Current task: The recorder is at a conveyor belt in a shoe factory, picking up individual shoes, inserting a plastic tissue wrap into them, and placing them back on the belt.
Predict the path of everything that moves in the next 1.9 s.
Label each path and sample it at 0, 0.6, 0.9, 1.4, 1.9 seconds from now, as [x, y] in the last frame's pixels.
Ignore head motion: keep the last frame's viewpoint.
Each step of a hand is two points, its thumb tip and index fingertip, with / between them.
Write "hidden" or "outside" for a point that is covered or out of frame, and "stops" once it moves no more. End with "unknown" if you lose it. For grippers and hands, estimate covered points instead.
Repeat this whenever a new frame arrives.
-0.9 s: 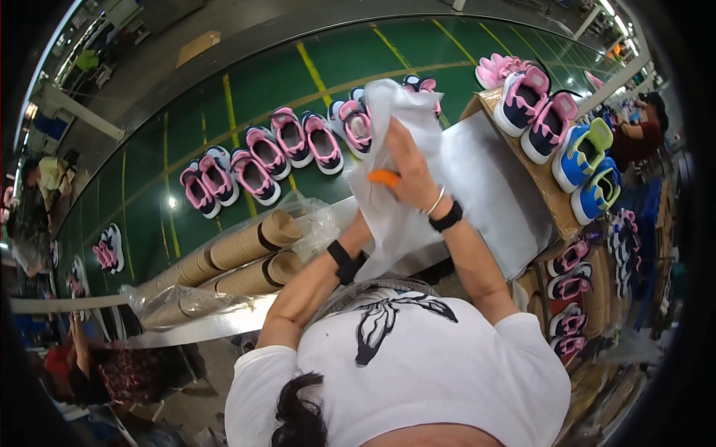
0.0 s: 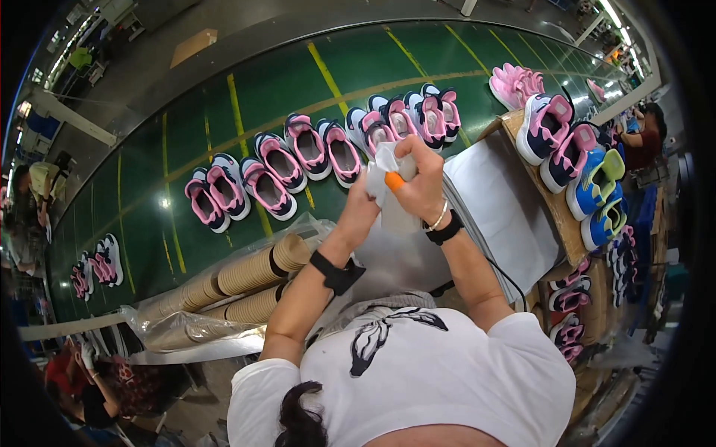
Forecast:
white tissue paper sheet: [390, 179] [354, 159] [342, 154] hidden hidden
left hand: [391, 197]/[387, 175] [336, 146]/[324, 132] [337, 144]/[335, 135] [331, 147]/[330, 131] [283, 276]/[267, 237]
right hand: [385, 173]/[395, 154] [368, 177]/[370, 156] [342, 165]/[350, 142] [353, 150]/[354, 137] [283, 259]/[284, 256]

